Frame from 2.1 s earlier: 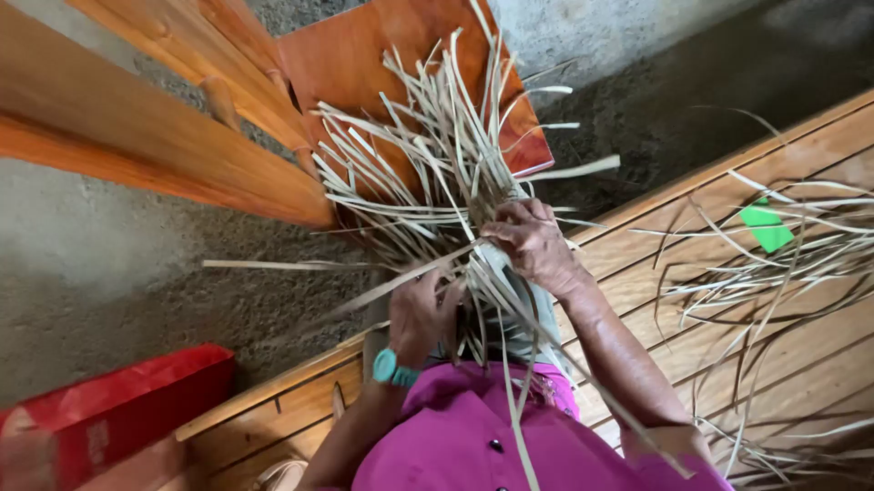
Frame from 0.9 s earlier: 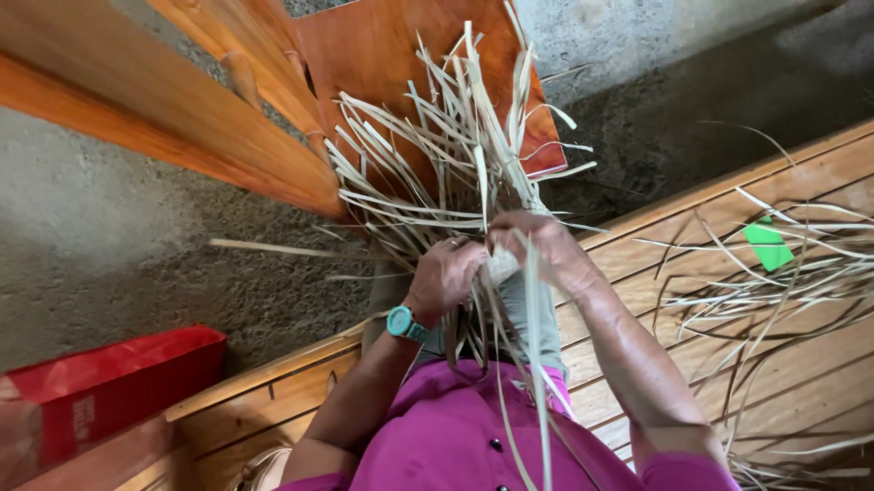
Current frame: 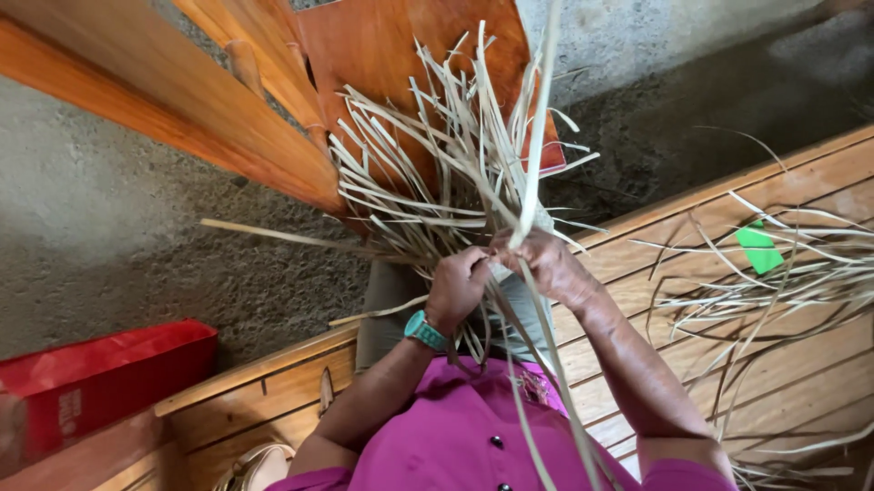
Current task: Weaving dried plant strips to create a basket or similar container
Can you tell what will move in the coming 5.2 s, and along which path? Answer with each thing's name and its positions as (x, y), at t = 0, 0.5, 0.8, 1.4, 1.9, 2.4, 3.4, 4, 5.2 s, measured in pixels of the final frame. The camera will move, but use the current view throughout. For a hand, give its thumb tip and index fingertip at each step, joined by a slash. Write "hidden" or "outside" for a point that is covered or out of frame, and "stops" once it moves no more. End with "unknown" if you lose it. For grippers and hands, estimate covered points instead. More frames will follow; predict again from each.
left hand: (493, 263)/(494, 259) (491, 262)/(495, 260) (496, 261)/(495, 260) (493, 249)/(496, 250) (502, 256)/(497, 257) (500, 250)/(501, 246) (512, 257)/(505, 255) (527, 273)/(509, 256) (509, 250)/(498, 268)
right hand: (499, 261)/(498, 264) (505, 265)/(493, 259) (501, 248)/(497, 241) (510, 269)/(509, 272) (502, 248)/(494, 232) (511, 247)/(504, 238) (510, 254)/(512, 242) (532, 269)/(534, 267) (520, 259)/(517, 250)

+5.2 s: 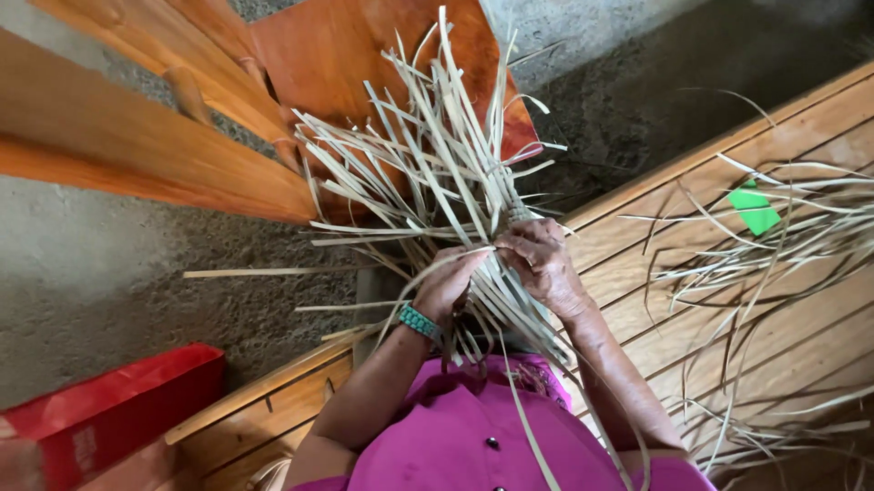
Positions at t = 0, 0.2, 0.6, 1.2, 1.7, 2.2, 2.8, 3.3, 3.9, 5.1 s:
left hand: (492, 243)/(483, 262) (476, 221)/(474, 255) (476, 263)/(475, 263) (477, 263)/(474, 267) (482, 269)/(476, 262) (482, 269)/(487, 262) (484, 260)/(483, 266) (485, 258)/(486, 265) (489, 257)/(492, 261) (493, 258)/(486, 248)
right hand: (500, 252)/(495, 244) (498, 254)/(496, 242) (505, 257)/(494, 246) (482, 257)/(476, 253) (488, 254)/(469, 248) (497, 294)/(483, 280) (492, 254)/(488, 245) (499, 288)/(489, 267) (496, 233)/(490, 228) (500, 265)/(493, 246)

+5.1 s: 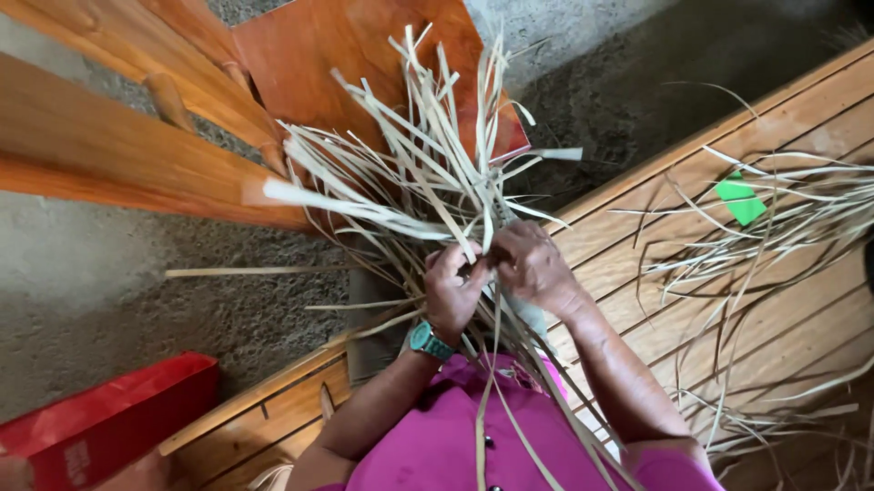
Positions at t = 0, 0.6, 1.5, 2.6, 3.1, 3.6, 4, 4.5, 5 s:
left hand: (487, 258)/(480, 248) (477, 253)/(476, 247) (461, 271)/(467, 270) (471, 275)/(477, 271) (479, 274)/(476, 275) (484, 267)/(475, 263) (481, 269)/(483, 271) (485, 264)/(484, 262) (490, 265)/(488, 264)
right hand: (494, 264)/(486, 245) (506, 254)/(490, 243) (477, 265)/(469, 249) (503, 300)/(478, 270) (483, 261)/(501, 264) (499, 289)/(485, 277) (490, 249)/(485, 245) (492, 253)/(484, 249) (508, 324)/(498, 336)

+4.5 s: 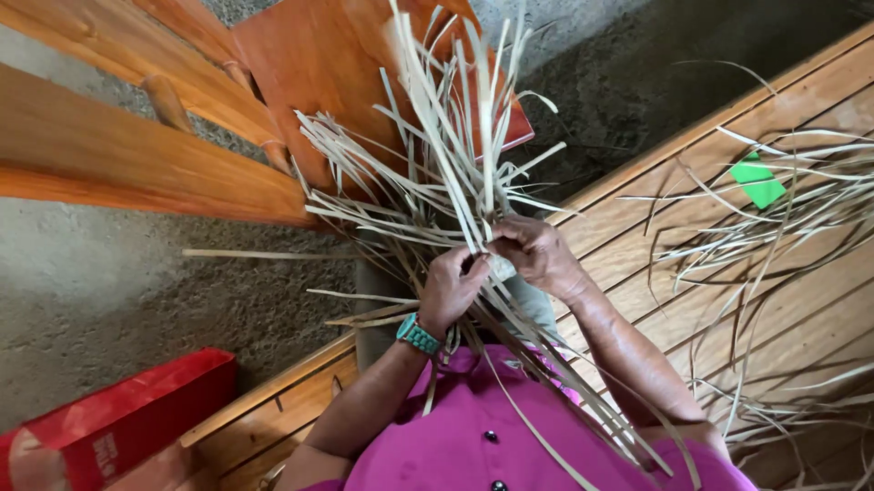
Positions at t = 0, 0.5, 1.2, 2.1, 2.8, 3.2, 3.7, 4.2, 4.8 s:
partly woven basket of dried plant strips: (489, 241) (492, 244) (489, 244) (479, 244) (478, 253) (476, 254) (478, 258) (490, 261) (486, 262)
left hand: (487, 260)/(486, 257) (492, 259)/(490, 259) (490, 258)/(473, 231) (473, 261)/(471, 252) (462, 280)/(465, 276) (463, 281)/(467, 280) (479, 289)/(472, 282) (474, 281)/(479, 277) (475, 274)/(478, 279)
right hand: (493, 248)/(484, 244) (510, 320)/(499, 332) (507, 270)/(511, 256) (496, 254)/(492, 233) (493, 286)/(481, 262) (476, 276)/(471, 270) (475, 280)/(469, 276) (497, 312)/(480, 288) (493, 268)/(487, 260)

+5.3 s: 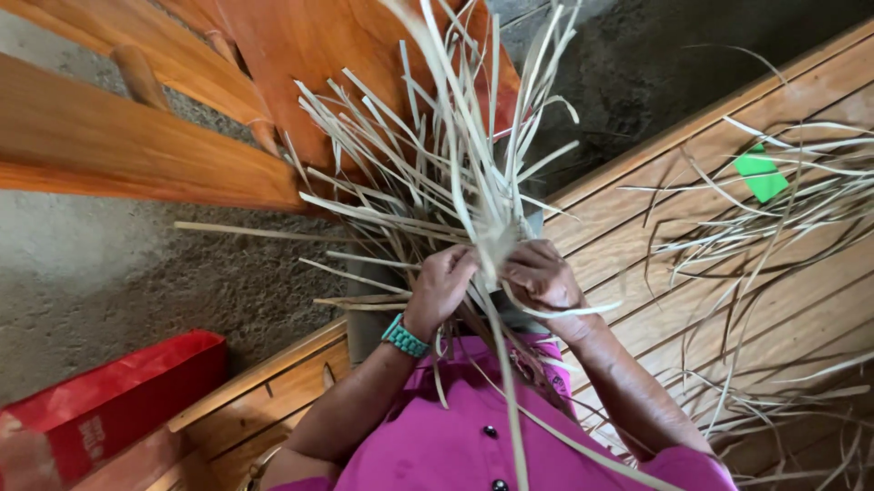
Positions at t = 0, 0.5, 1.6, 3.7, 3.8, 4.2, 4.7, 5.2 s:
partly woven basket of dried plant strips: (494, 250) (494, 254) (500, 250) (486, 255) (486, 258) (493, 257) (480, 253) (481, 263)
left hand: (475, 261)/(479, 260) (488, 263)/(483, 269) (492, 261)/(490, 255) (199, 336)/(199, 334) (466, 273)/(459, 248) (473, 262)/(463, 278) (469, 272)/(455, 284) (457, 268)/(460, 263)
right hand: (496, 275)/(488, 269) (494, 242)/(483, 237) (646, 335)/(643, 352) (494, 255)/(488, 241) (494, 258)/(488, 243) (513, 290)/(510, 251) (472, 268)/(470, 256) (487, 255)/(485, 255)

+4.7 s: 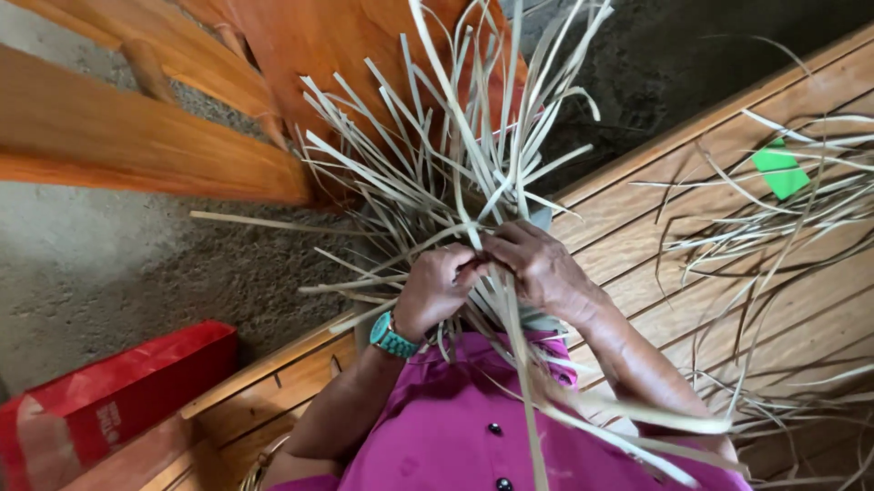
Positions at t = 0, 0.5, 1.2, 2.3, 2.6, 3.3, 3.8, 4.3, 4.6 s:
partly woven basket of dried plant strips: (494, 250) (495, 259) (498, 259) (497, 262) (502, 260) (505, 264) (503, 258) (498, 256) (502, 246)
left hand: (482, 268)/(468, 279) (470, 264)/(474, 259) (483, 269)/(492, 270) (485, 271)/(483, 272) (480, 272)/(489, 267) (493, 268)/(491, 286) (488, 269)/(494, 262) (480, 273)/(475, 260) (484, 246)/(484, 252)
right hand: (486, 264)/(484, 253) (502, 252)/(499, 251) (498, 300)/(489, 282) (499, 273)/(502, 265) (506, 293)/(498, 280) (534, 259)/(539, 264) (503, 269)/(506, 264) (498, 297)/(488, 268) (511, 360)/(494, 354)

